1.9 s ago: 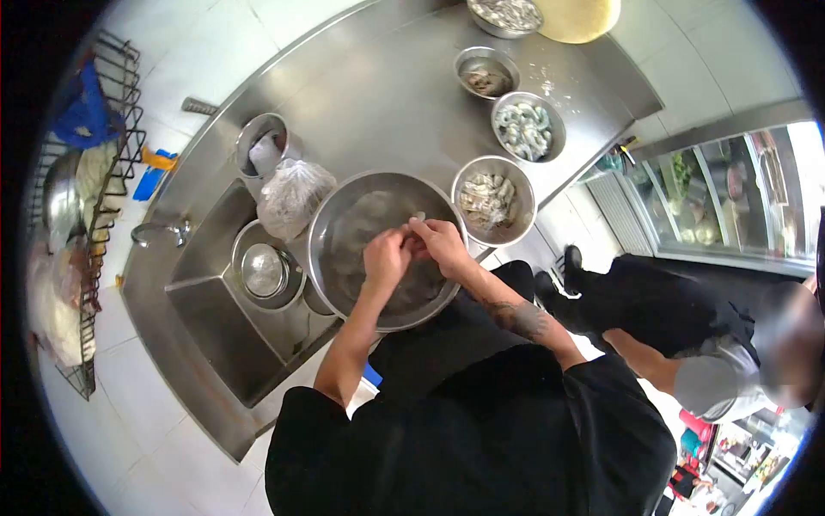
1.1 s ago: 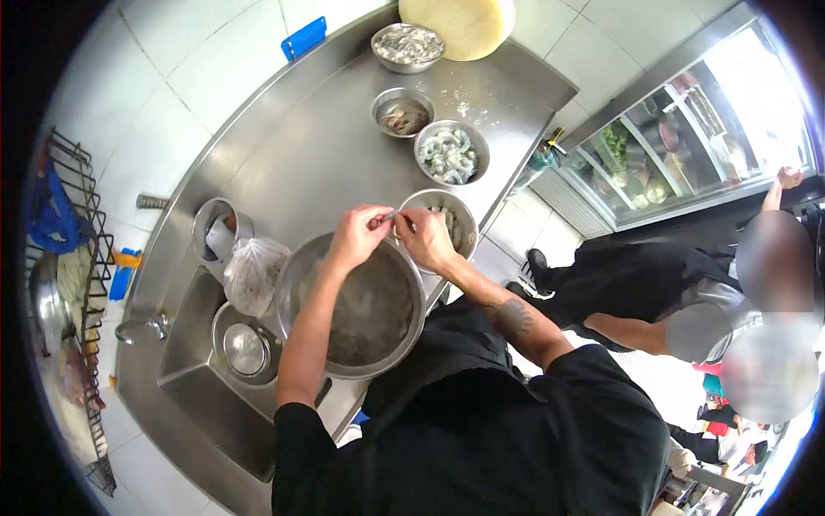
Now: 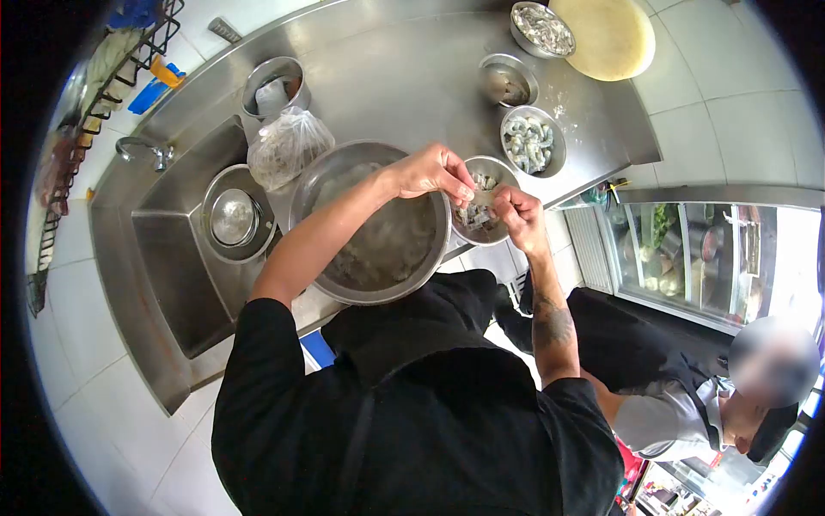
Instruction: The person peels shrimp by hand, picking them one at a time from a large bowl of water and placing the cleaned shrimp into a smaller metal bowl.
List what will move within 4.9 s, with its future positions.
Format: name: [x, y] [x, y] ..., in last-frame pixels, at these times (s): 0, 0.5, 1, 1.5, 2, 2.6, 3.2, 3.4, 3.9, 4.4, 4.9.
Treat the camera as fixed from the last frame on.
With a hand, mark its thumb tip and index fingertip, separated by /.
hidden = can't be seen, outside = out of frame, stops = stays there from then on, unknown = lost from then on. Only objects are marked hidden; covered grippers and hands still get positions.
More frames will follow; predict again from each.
raw grey shrimp: [481, 197] [521, 200] [476, 193] [498, 206] [496, 211] hidden hidden hidden hidden hidden hidden
raw grey shrimp: hidden hidden hidden hidden hidden hidden hidden [386, 205] [413, 190] [493, 169] [505, 173]
left hand: [467, 187]/[470, 185] [470, 179]/[472, 178] [473, 192]/[467, 187] [495, 213]/[501, 202] [490, 217]/[483, 210] [464, 176]/[469, 160] [384, 228]/[379, 217] [387, 204]/[384, 200] [410, 203]/[410, 192] [492, 166]/[491, 159] [500, 174]/[502, 162]
right hand: [494, 198]/[495, 207] [543, 197]/[531, 207] [485, 189]/[484, 193] [501, 194]/[501, 198] [501, 202]/[500, 204] [553, 182]/[550, 175] [424, 220]/[425, 215] [406, 217]/[401, 223] [416, 201]/[415, 203] [499, 178]/[501, 179] [503, 188]/[504, 184]

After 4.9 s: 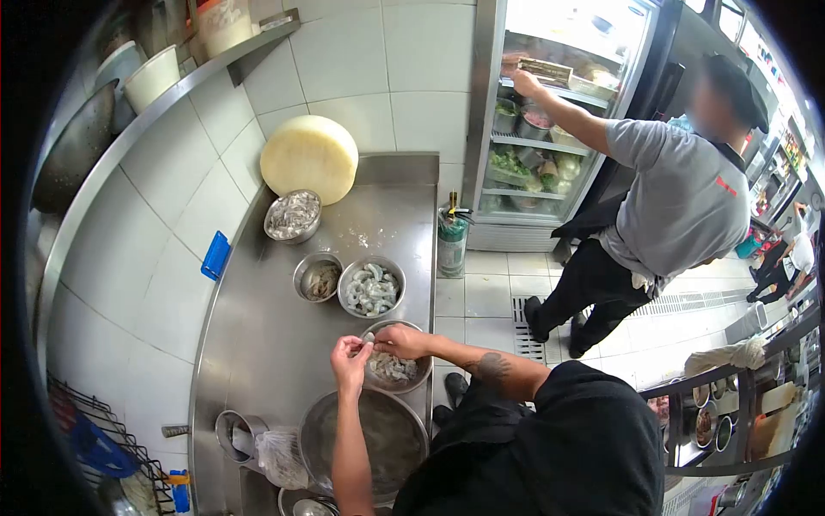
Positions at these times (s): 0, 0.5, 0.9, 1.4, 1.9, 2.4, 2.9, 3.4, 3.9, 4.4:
raw grey shrimp: [369, 338] [372, 363] [370, 365] [374, 364] [379, 362] [376, 366] [372, 358] hidden hidden hidden
left hand: [369, 342]/[360, 336] [360, 367]/[357, 367] [357, 373]/[354, 371] [373, 368]/[366, 368] [381, 371]/[372, 367] [374, 371]/[365, 375] [368, 375]/[359, 379] [324, 389]/[318, 382] [378, 432]/[370, 432] [362, 416]/[353, 413]
right hand: [378, 347]/[378, 342] [389, 356]/[382, 354] [383, 350]/[386, 351] [373, 356]/[379, 362] [374, 359]/[378, 364] [373, 354]/[374, 359] [379, 341]/[380, 345] [390, 297]/[393, 288] [367, 397]/[368, 392] [353, 408]/[359, 414]

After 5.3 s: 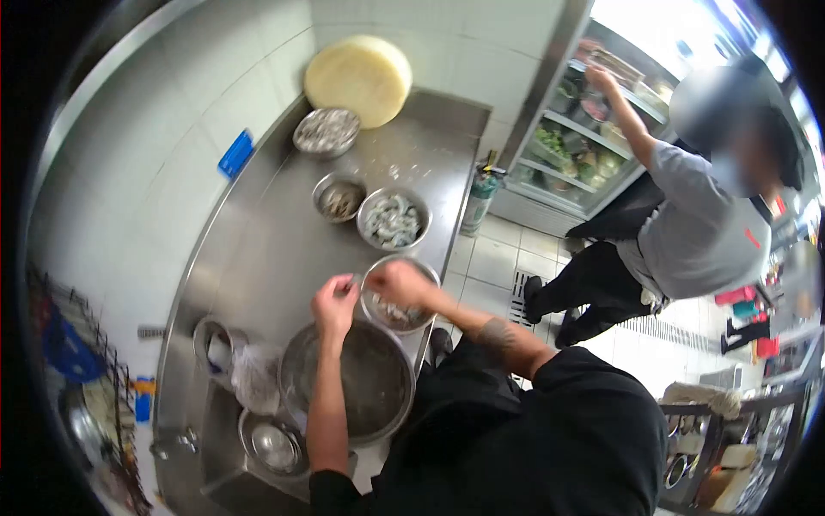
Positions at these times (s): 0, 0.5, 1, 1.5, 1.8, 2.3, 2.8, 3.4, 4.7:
raw grey shrimp: [357, 280] [360, 282] [361, 300] [388, 268] [373, 289] [389, 293] [389, 295] hidden hidden
left hand: [355, 283]/[348, 274] [359, 288]/[356, 271] [353, 306]/[351, 300] [351, 301]/[343, 301] [366, 297]/[361, 297] [388, 301]/[385, 291] [390, 308]/[382, 306] [344, 306]/[337, 287] [347, 376]/[343, 368]
right hand: [374, 283]/[373, 280] [372, 289]/[369, 282] [373, 297]/[373, 295] [396, 264]/[396, 270] [387, 279]/[394, 285] [390, 285]/[392, 291] [393, 291]/[394, 293] [406, 236]/[411, 223] [352, 373]/[348, 366]

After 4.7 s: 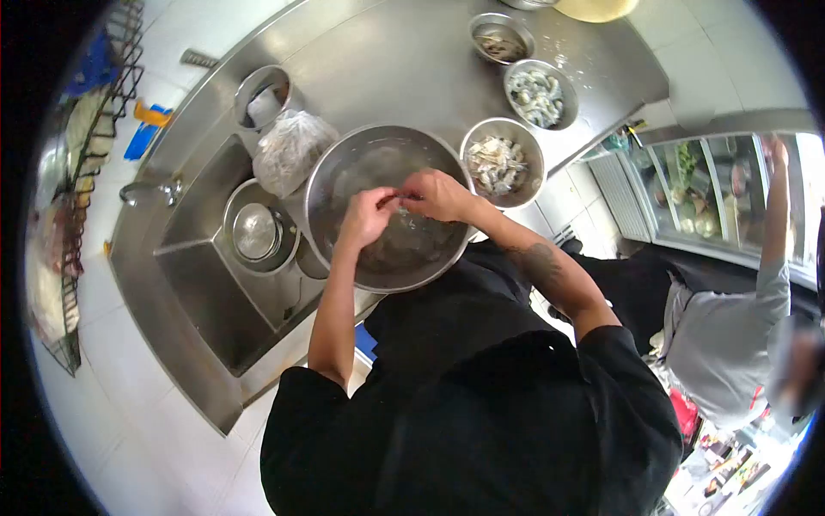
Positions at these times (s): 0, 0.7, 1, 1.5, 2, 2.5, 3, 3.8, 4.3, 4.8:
raw grey shrimp: [398, 197] [500, 139] [514, 136] [511, 151] [512, 149] [507, 144] [518, 155] [518, 160] [531, 156] hidden
left hand: [402, 204]/[402, 192] [502, 127]/[500, 120] [513, 139]/[511, 133] [502, 145]/[499, 141] [501, 148]/[499, 142] [500, 147]/[499, 144] [517, 168]/[522, 156] [513, 171]/[497, 158] [492, 175]/[505, 151] [394, 194]/[391, 185]
right hand: [409, 203]/[409, 194] [501, 154]/[506, 151] [516, 154]/[518, 150] [522, 158]/[522, 156] [531, 146]/[530, 161] [515, 146]/[510, 156] [514, 147]/[515, 156] [522, 155]/[523, 154] [551, 159]/[544, 152] [496, 146]/[495, 140]

